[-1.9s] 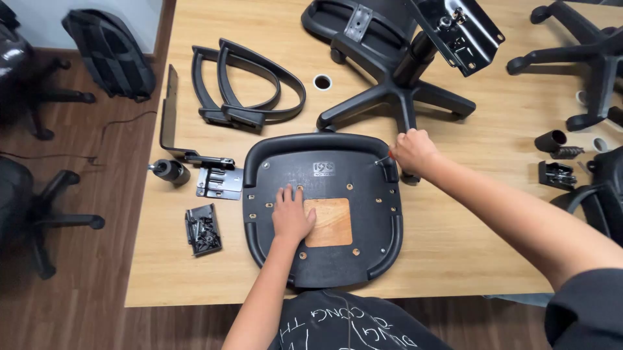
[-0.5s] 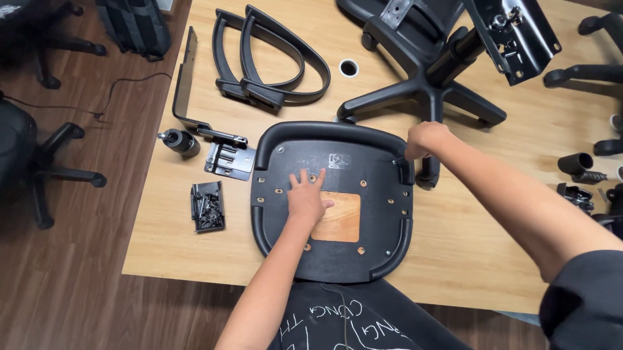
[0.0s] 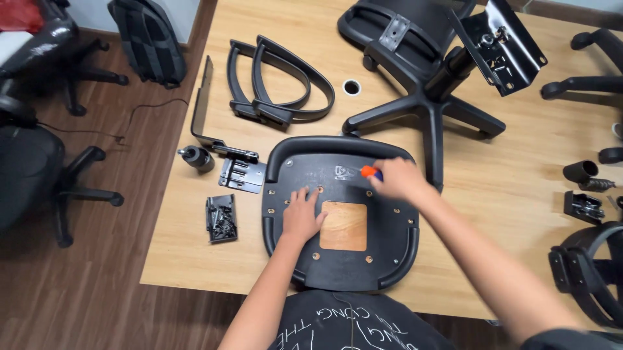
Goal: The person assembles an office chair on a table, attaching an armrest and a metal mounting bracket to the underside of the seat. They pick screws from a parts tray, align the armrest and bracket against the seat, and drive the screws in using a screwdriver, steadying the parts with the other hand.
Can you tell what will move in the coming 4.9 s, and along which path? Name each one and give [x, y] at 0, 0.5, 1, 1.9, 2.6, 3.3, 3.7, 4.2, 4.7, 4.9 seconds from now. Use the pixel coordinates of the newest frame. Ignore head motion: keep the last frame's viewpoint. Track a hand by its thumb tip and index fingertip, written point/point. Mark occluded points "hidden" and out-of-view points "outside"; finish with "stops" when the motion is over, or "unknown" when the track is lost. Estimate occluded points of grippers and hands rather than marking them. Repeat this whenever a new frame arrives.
orange and blue screwdriver: [367, 172] [345, 224] [293, 240] [315, 215] [227, 217] [212, 205] [216, 210] [213, 211] [213, 208] [211, 203]
black loop armrest: [292, 84] [292, 84] [292, 84] [292, 84] [292, 84] [292, 84] [292, 84] [298, 89] [299, 87] [311, 85]
left hand: [326, 214]/[317, 188] [307, 231]/[303, 214] [282, 227]/[283, 225] [283, 230]/[284, 226] [227, 208]/[227, 207] [218, 203]/[208, 198] [220, 205]/[211, 205] [219, 201]/[211, 202] [220, 202]/[211, 197] [218, 195]/[206, 189]
right hand: [372, 181]/[378, 172] [345, 234]/[347, 228] [297, 250]/[293, 241] [321, 225]/[316, 215] [259, 228]/[255, 220] [267, 205]/[264, 205] [288, 147]/[297, 134] [298, 138]/[306, 120] [297, 118]/[304, 107] [309, 104]/[317, 99]

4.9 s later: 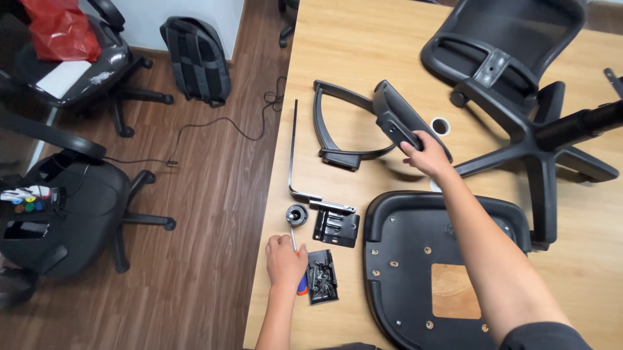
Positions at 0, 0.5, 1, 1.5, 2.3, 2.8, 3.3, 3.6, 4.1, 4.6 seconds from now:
orange and blue screwdriver: [296, 255] [290, 274] stops
black loop armrest: [407, 123] [434, 172] [420, 239] [428, 263] [413, 274] [418, 269] [425, 268] [428, 269] [433, 276] [432, 273]
black metal mounting plate: [337, 227] [337, 227] [337, 227] [337, 227] [337, 227] [337, 227] [329, 232] [330, 237] stops
left hand: [303, 246]/[289, 239] [383, 234]/[364, 209] [419, 259]/[410, 247] [431, 288]/[422, 260] [311, 259]/[305, 257] [326, 232]/[302, 227] [317, 229]/[300, 227] [317, 236]/[302, 238] [323, 232]/[308, 229] [333, 241]/[307, 232]
right hand: [402, 144]/[406, 136] [453, 183]/[469, 164] [429, 259]/[424, 222] [434, 264]/[409, 252] [429, 253]/[411, 263] [436, 253]/[413, 259] [439, 252]/[421, 259] [440, 252]/[421, 261] [442, 257]/[424, 267] [447, 250]/[421, 265]

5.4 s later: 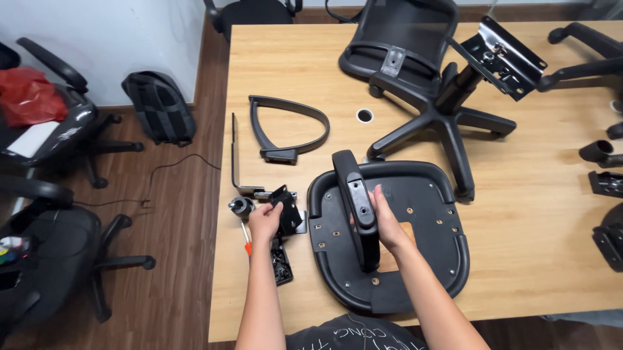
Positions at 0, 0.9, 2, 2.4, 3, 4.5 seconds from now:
black loop armrest: [359, 209] [351, 221] [353, 224] [351, 212] [347, 211] [356, 211]
black metal mounting plate: [285, 210] [331, 243] [324, 239] [315, 223] [308, 218] [321, 216]
left hand: [281, 205]/[277, 210] [345, 210]/[337, 206] [337, 201]/[331, 200] [263, 213]/[261, 213] [271, 252]/[274, 244] [290, 245]/[283, 245]
right hand: [379, 186]/[350, 203] [354, 225]/[342, 210] [358, 215]/[343, 211] [347, 207]/[341, 210] [342, 204]/[336, 207] [357, 200]/[347, 203]

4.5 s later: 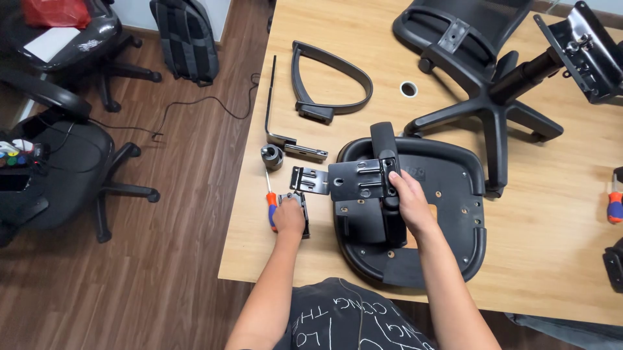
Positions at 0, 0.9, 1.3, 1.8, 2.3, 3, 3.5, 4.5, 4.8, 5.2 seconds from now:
black metal mounting plate: [357, 180] [357, 178] [353, 182] [354, 180] [352, 183] [365, 190] [369, 204] [329, 189] stops
left hand: [302, 208]/[295, 206] [296, 206]/[294, 196] [292, 204]/[297, 202] [278, 189]/[277, 189] [338, 156]/[342, 144] [394, 183]/[400, 170] [393, 189]/[394, 179] [395, 185]/[403, 176] [401, 184]/[399, 175] [391, 185]/[401, 181]
right hand: [393, 173]/[380, 174] [390, 172]/[380, 175] [389, 175]/[377, 176] [390, 178]/[378, 175] [386, 181]/[376, 179] [384, 190]/[374, 178] [385, 196]/[374, 183] stops

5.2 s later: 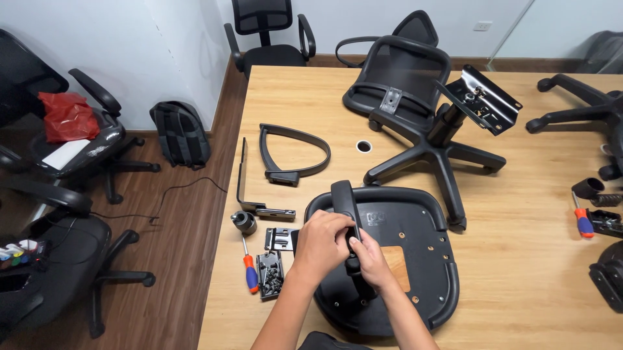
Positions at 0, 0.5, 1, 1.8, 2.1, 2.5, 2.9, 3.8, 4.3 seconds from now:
left hand: [344, 229]/[351, 225] [349, 226]/[351, 216] [352, 226]/[347, 218] [351, 226]/[353, 214] [354, 223]/[350, 215] [355, 226]/[351, 214] [357, 227]/[350, 217] [353, 227]/[350, 217] [351, 224]/[345, 213]

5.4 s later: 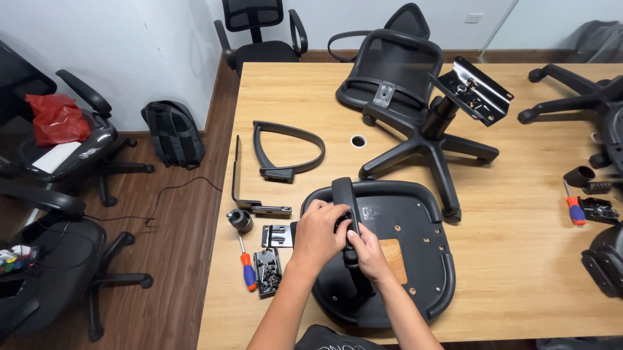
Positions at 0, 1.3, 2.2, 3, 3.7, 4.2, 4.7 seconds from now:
black loop armrest: [350, 235] [343, 233] [353, 232] [355, 232] [359, 220] stops
black metal mounting plate: [294, 232] [313, 227] [325, 218] [326, 215] [326, 205] stops
left hand: [347, 223]/[347, 210] [256, 247]/[255, 246] [283, 280]/[279, 278] [277, 268]/[267, 277] [312, 225]/[312, 205] [345, 233]/[345, 223] [342, 232]/[347, 218]
right hand: [350, 231]/[341, 225] [340, 218]/[335, 224] [356, 212]/[345, 217] [359, 212]/[346, 219] [354, 213]/[349, 201] [354, 215]/[352, 208] [354, 214]/[351, 209]

